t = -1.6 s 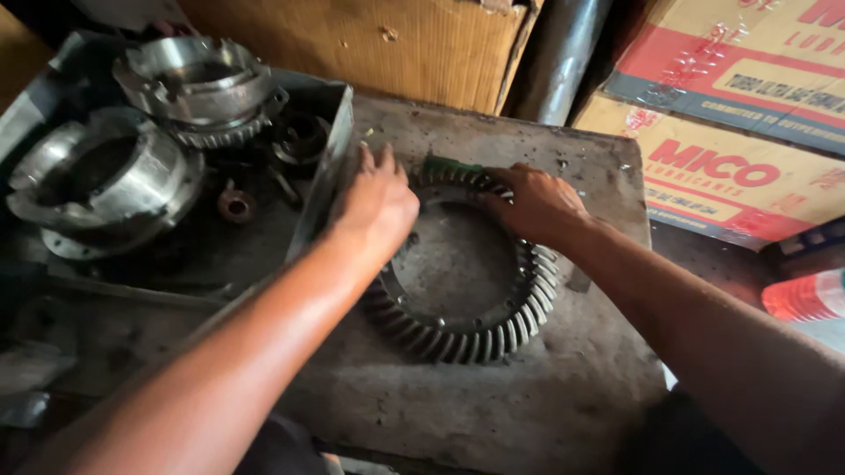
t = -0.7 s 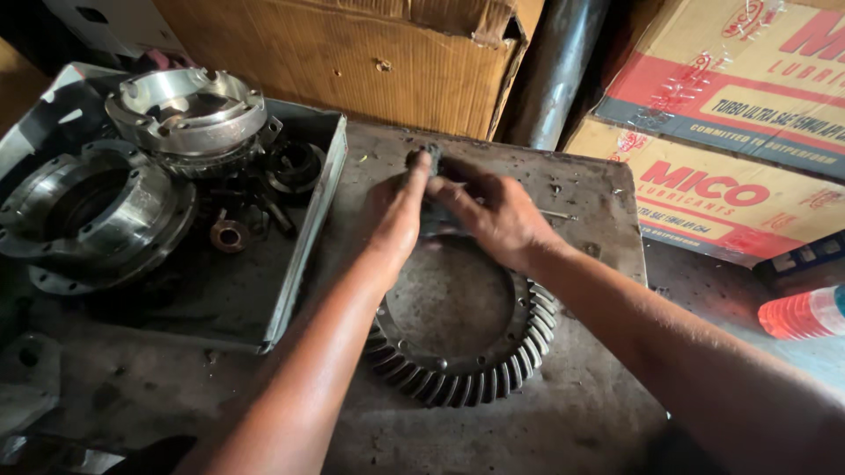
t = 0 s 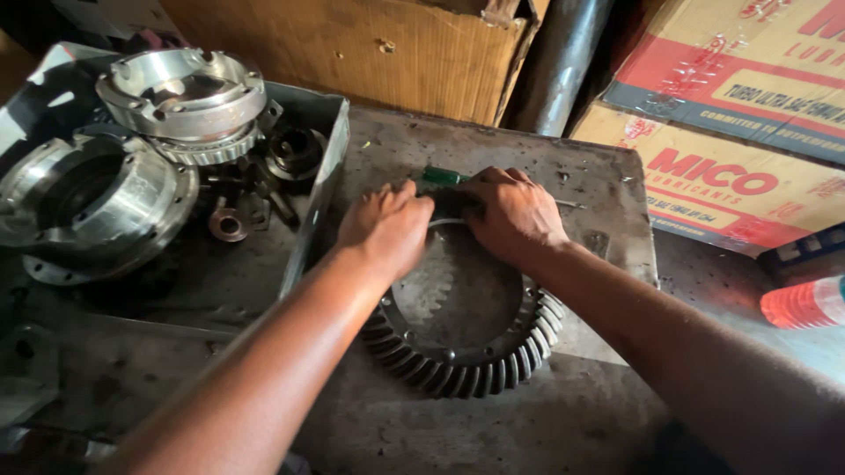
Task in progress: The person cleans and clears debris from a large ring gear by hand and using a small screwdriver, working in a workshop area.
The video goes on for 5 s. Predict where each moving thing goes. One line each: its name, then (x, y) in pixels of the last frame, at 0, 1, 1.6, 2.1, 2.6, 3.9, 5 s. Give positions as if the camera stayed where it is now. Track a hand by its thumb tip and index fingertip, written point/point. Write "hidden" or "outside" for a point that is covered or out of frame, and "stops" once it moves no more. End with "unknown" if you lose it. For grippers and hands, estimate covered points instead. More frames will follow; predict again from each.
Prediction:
dark gray cleaning rag: (449, 203) (456, 221) (448, 219) (448, 217) (445, 221) (435, 212) (440, 234)
left hand: (414, 223)/(418, 212) (435, 219)/(417, 209) (425, 203)/(420, 205) (428, 209)/(420, 209) (426, 210)/(417, 214) (411, 202)/(420, 183) (407, 214)/(406, 211)
right hand: (471, 210)/(457, 188) (450, 186)/(459, 180) (446, 212)/(457, 199) (445, 197)/(457, 190) (442, 197)/(460, 191) (427, 230)/(452, 183) (449, 222)/(452, 195)

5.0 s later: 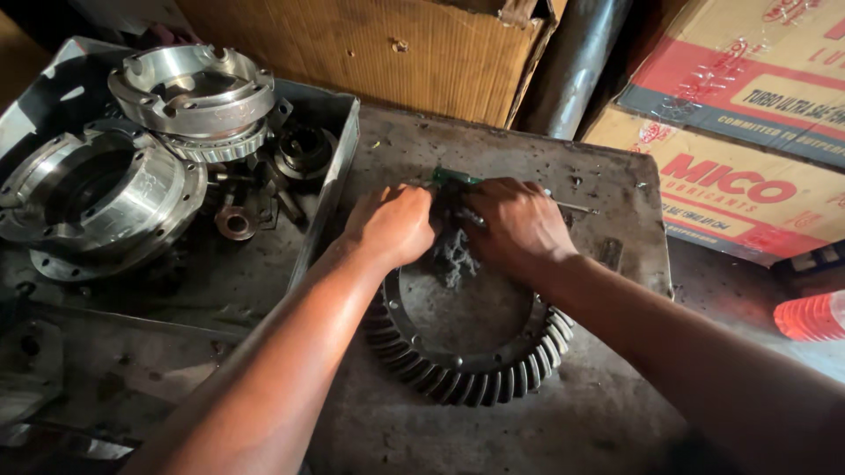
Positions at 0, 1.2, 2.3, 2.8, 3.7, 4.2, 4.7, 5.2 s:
dark gray cleaning rag: (452, 235) (451, 227) (451, 230) (471, 225) stops
left hand: (419, 214)/(418, 211) (424, 222)/(418, 209) (441, 224)/(426, 204) (457, 229)/(453, 207) (462, 236)/(454, 198) (461, 237)/(448, 209) (463, 232)/(454, 210) (466, 236)/(459, 192)
right hand: (462, 223)/(465, 195) (463, 214)/(466, 183) (467, 219)/(463, 200) (490, 216)/(492, 196) (499, 200)/(509, 190) (494, 197)/(506, 195) (486, 213)/(493, 199) (484, 194)/(493, 184)

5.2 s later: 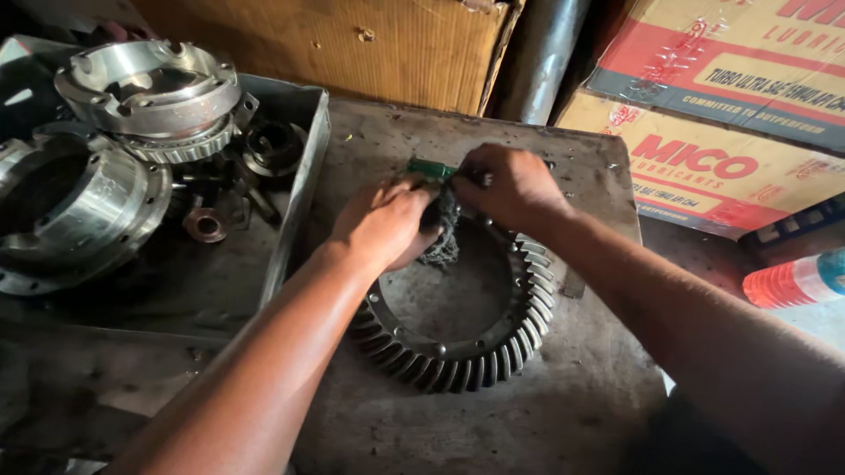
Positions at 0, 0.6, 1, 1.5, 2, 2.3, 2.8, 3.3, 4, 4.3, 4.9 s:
dark gray cleaning rag: (442, 222) (446, 220) (446, 222) (555, 232) (469, 195) (467, 175) (467, 181) (451, 180) (425, 176) (434, 196) (423, 183)
left hand: (442, 230)/(432, 185) (441, 229)/(437, 189) (424, 222)/(430, 197) (422, 220)/(431, 180) (394, 202)/(393, 178) (385, 230)/(367, 222) (413, 191)/(390, 182) (410, 215)/(397, 209) (423, 182)/(410, 159) (409, 207)/(412, 190) (412, 218)/(409, 213)
right hand: (458, 187)/(466, 176) (469, 191)/(476, 179) (462, 204)/(469, 187) (490, 196)/(510, 190) (449, 225)/(483, 198) (435, 190)/(456, 168) (454, 190)/(448, 160) (442, 178)/(446, 155) (434, 191)/(435, 167) (437, 214)/(432, 176) (445, 207)/(451, 179)

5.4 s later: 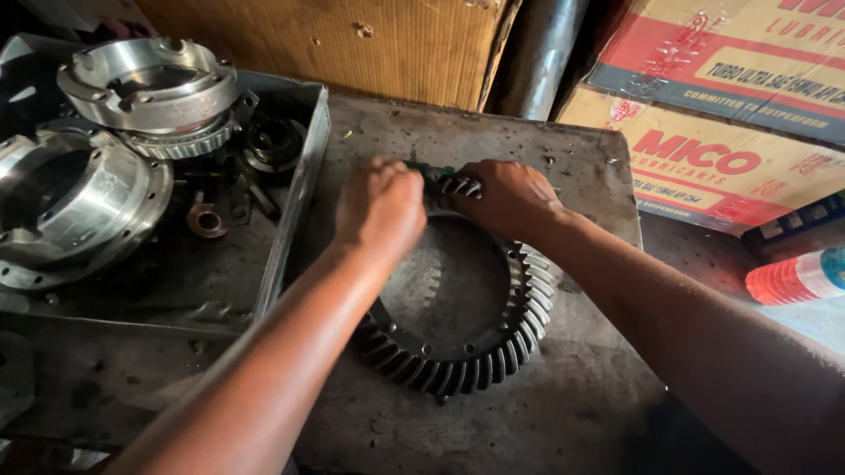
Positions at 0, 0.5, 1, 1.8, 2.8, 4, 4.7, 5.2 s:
dark gray cleaning rag: (430, 177) (439, 186) (525, 210) (441, 181) (440, 181) (435, 180) (440, 182) (437, 175)
left hand: (407, 191)/(408, 196) (404, 182)/(407, 182) (411, 197)/(402, 182) (416, 214)/(401, 211) (398, 188)/(404, 178) (434, 210)/(420, 182) (443, 212)/(420, 180) (435, 202)/(428, 167)
right hand: (447, 201)/(460, 183) (455, 216)/(453, 186) (504, 194)/(512, 181) (474, 197)/(469, 187) (469, 192)/(471, 180) (445, 187)/(458, 175) (451, 183)/(460, 169) (456, 192)/(456, 173)

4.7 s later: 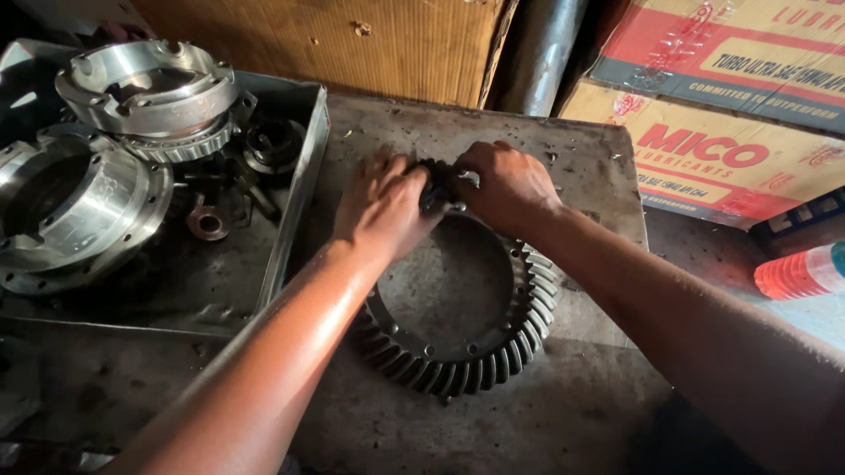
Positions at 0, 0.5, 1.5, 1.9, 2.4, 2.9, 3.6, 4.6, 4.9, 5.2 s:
dark gray cleaning rag: (440, 182) (437, 175) (439, 179) (439, 177) (439, 178) (439, 180) (442, 179) (458, 157) (452, 163) (451, 168)
left hand: (443, 212)/(420, 181) (435, 203)/(427, 168) (460, 224)/(436, 191) (462, 204)/(431, 184) (456, 205)/(435, 176) (448, 213)/(422, 198) (435, 213)/(421, 198) (463, 227)/(439, 210) (466, 213)/(442, 176) (476, 223)/(432, 200)
right hand: (451, 183)/(459, 169) (456, 192)/(456, 173) (448, 187)/(453, 176) (450, 187)/(454, 174) (452, 190)/(457, 170) (452, 192)/(458, 175) (450, 197)/(457, 173) (477, 147)/(480, 136) (474, 150)/(478, 141) (473, 153)/(477, 145)

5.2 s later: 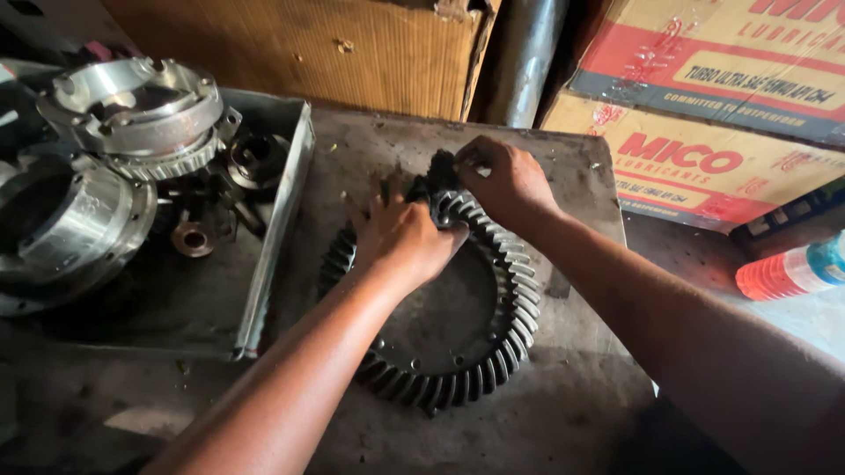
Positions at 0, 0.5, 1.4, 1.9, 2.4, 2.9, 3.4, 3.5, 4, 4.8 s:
dark gray cleaning rag: (440, 182) (444, 186) (437, 203) (439, 192) (436, 201) (429, 206) (425, 196) (426, 206) stops
left hand: (465, 235)/(422, 213) (449, 228)/(421, 193) (433, 244)/(408, 217) (443, 245)/(416, 222) (442, 242)/(412, 216) (414, 219)/(395, 215) (416, 216)/(397, 215) (419, 219)/(402, 218) (424, 233)/(404, 223) (397, 224)/(402, 218)
right hand: (460, 168)/(464, 159) (463, 155)/(471, 119) (432, 207)/(429, 191) (437, 195)/(447, 181) (430, 213)/(424, 185) (427, 209)/(424, 192) (427, 211)/(427, 197) (429, 203)/(434, 191) (432, 196)/(437, 193) (432, 228)/(413, 186)

